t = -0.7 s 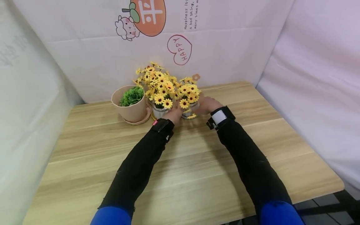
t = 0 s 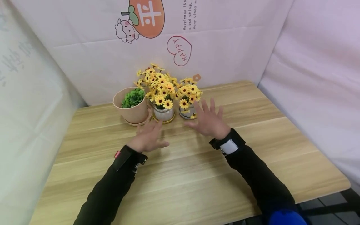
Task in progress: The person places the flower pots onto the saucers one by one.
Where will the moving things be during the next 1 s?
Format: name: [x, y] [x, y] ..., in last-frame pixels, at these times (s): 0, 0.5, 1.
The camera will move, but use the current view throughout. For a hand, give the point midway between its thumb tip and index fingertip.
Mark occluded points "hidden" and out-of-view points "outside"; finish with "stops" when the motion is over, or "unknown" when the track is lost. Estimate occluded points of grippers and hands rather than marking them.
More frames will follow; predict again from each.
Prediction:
left hand: [170, 131] [151, 124] [149, 122]
right hand: [193, 111] [175, 120] [177, 118]

